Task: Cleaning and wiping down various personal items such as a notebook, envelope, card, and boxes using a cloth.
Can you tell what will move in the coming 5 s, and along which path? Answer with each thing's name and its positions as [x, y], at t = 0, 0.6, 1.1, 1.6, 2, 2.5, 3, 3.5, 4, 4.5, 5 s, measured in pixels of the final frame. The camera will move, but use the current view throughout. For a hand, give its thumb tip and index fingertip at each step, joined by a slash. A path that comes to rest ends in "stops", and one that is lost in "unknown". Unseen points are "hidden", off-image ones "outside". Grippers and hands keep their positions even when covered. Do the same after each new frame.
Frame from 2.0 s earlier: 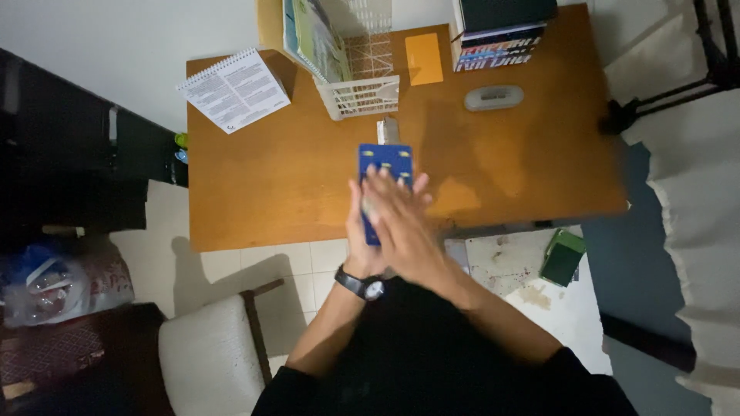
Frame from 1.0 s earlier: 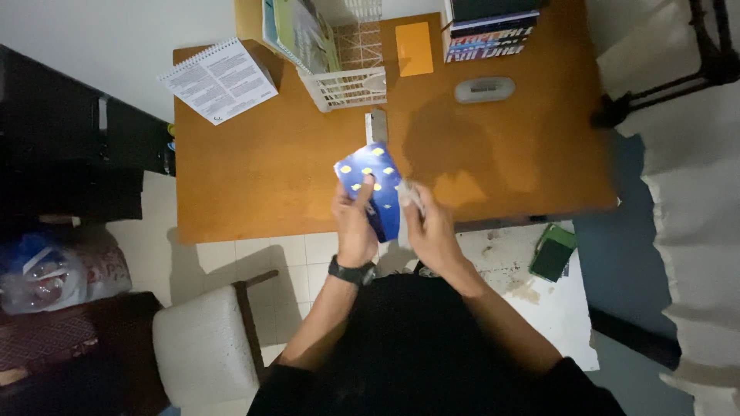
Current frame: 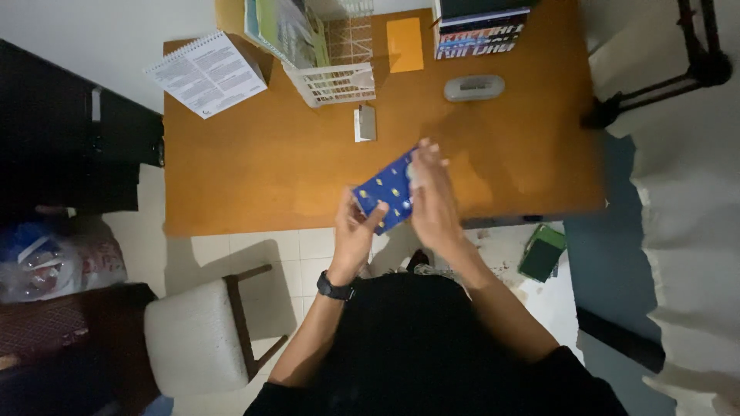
blue patterned envelope: [393, 193] [391, 161] [386, 155] [385, 176] [390, 193] [399, 190] [359, 190] [387, 164] [411, 47] outside outside
crumpled white cloth: [413, 172] [358, 193] [379, 170] [404, 126] [423, 119] [428, 152] [430, 169] stops
left hand: [384, 203]/[374, 192] [331, 152]/[382, 151] [343, 131]/[392, 116] [356, 132]/[403, 123] [391, 199]/[398, 147] [388, 208]/[383, 191] [358, 210]/[346, 201] [381, 189]/[373, 181] [401, 100]/[399, 93] [400, 45]/[391, 26] [400, 47]/[392, 31]
right hand: [416, 178]/[419, 149] [377, 192]/[363, 162] [385, 183]/[375, 145] [401, 143]/[400, 107] [428, 129]/[427, 100] [415, 178]/[394, 182] [424, 176]/[431, 161] [416, 186]/[414, 181] [428, 93]/[429, 82] [417, 39]/[422, 26] [412, 43]/[417, 27]

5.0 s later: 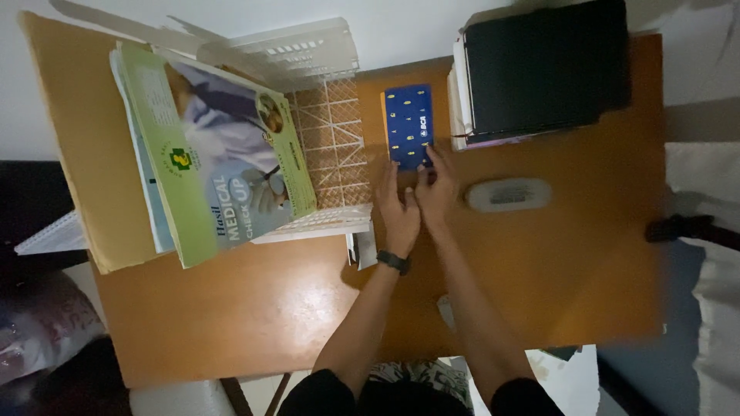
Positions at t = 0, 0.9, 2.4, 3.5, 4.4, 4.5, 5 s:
blue patterned envelope: [409, 127] [424, 219] stops
dark green booklet: [569, 348] [569, 348] [569, 348] [564, 372] [523, 327] stops
green Eid Mubarak envelope: [571, 315] [571, 315] [571, 315] [571, 315] [575, 341] [572, 339] [572, 348]
left hand: [406, 184]/[394, 161] [418, 403]/[422, 388] outside/[561, 404] [562, 413]/[552, 393] [527, 361]/[528, 347] [530, 365]/[529, 351] [535, 383]/[535, 370]
right hand: [421, 165]/[428, 144] [475, 398]/[473, 386] outside outside [585, 382]/[598, 388] [583, 379]/[594, 386] [588, 389]/[588, 391]

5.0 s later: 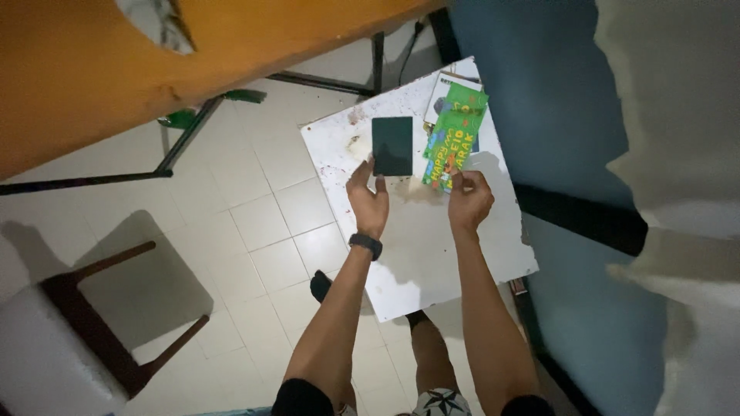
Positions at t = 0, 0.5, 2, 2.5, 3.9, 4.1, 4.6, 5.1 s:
crumpled white cloth: [157, 21] [157, 21] outside outside outside outside outside outside
green Eid Mubarak envelope: [451, 151] outside hidden hidden hidden hidden hidden hidden
left hand: [378, 178]/[370, 157] [302, 220]/[315, 205] outside outside outside outside outside outside
right hand: [455, 170]/[459, 176] [350, 250]/[350, 251] outside outside outside outside outside outside

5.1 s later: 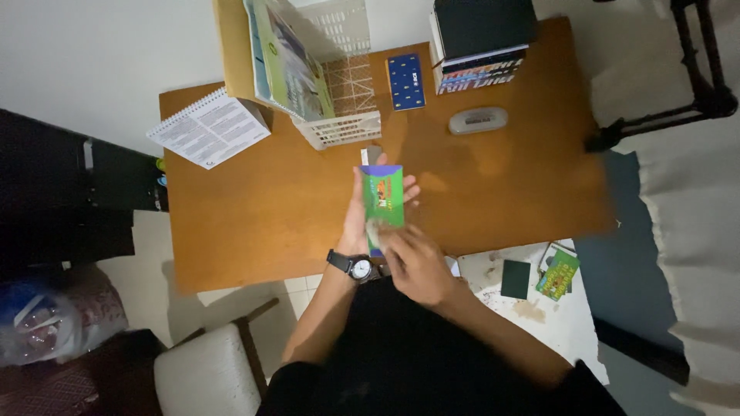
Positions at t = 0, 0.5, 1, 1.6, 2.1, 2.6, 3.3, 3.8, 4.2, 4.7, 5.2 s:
crumpled white cloth: [376, 232] [370, 222] [387, 217] [384, 205] [360, 229] [394, 218] [422, 219] stops
green Eid Mubarak envelope: [384, 209] [373, 209] [374, 205] [378, 205] [358, 195] [339, 207] [422, 138] [406, 98] [403, 91] [400, 91] [412, 81]
left hand: [352, 170]/[386, 157] [346, 169]/[377, 156] [349, 158]/[377, 146] [351, 154]/[385, 143] [327, 151]/[363, 145] [306, 168]/[329, 162] [413, 149]/[403, 136] [408, 109]/[396, 98] [408, 107]/[395, 96] [407, 106]/[392, 95] [411, 105]/[399, 95]
right hand: [389, 248]/[378, 232] [387, 236]/[377, 221] [398, 235]/[389, 218] [397, 219]/[390, 206] [373, 246]/[363, 232] [393, 220]/[395, 209] [442, 136]/[443, 132] [421, 91]/[422, 86] [421, 93]/[423, 83] [419, 93]/[420, 87] [419, 98]/[422, 92]

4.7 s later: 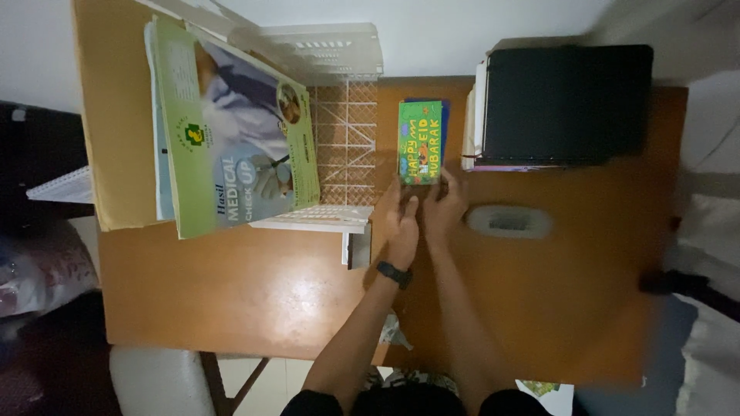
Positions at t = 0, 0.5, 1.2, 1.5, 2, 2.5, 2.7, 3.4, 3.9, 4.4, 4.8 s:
green Eid Mubarak envelope: [420, 142] [444, 131] stops
green Eid Mubarak envelope: [536, 388] [536, 388] [536, 388] [536, 388] [536, 388] [536, 388] [593, 377] [591, 398] outside outside [364, 389]
left hand: [414, 198]/[399, 174] [414, 216]/[403, 191] outside outside outside [571, 411]/[580, 393] [569, 408]/[576, 385] outside/[571, 393] outside outside [340, 395]/[374, 381]
right hand: [437, 179]/[441, 170] [431, 200]/[437, 190] outside outside outside [593, 412]/[599, 410] [587, 405]/[595, 407] outside outside outside [412, 363]/[421, 346]

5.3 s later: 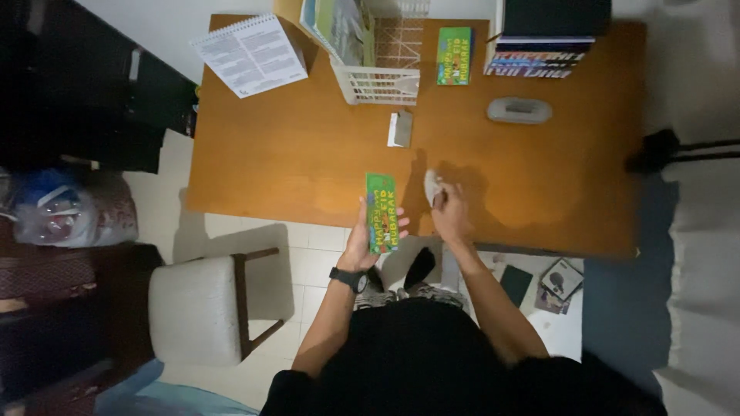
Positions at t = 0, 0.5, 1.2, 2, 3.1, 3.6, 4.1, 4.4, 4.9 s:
crumpled white cloth: [432, 187] [376, 198] [387, 156] [369, 173] [382, 133] [369, 171] [382, 162] [405, 166] [403, 126]
green Eid Mubarak envelope: [382, 213] [396, 192] [400, 187] [389, 151] [387, 175] [370, 158] [382, 161] [390, 166] [397, 185]
left hand: [359, 199]/[394, 202] [365, 175]/[401, 188] [367, 163]/[406, 171] [351, 126]/[403, 130] [354, 148]/[386, 148] [331, 121]/[384, 115] [345, 134]/[404, 132] [372, 143]/[371, 120] [387, 155]/[393, 143]
right hand: [434, 195]/[432, 185] [391, 211]/[393, 210] [395, 173]/[401, 136] [380, 187]/[377, 155] [385, 162]/[380, 131] [369, 205]/[358, 177] [372, 180]/[371, 158] [386, 172]/[400, 156] [408, 149]/[409, 134]

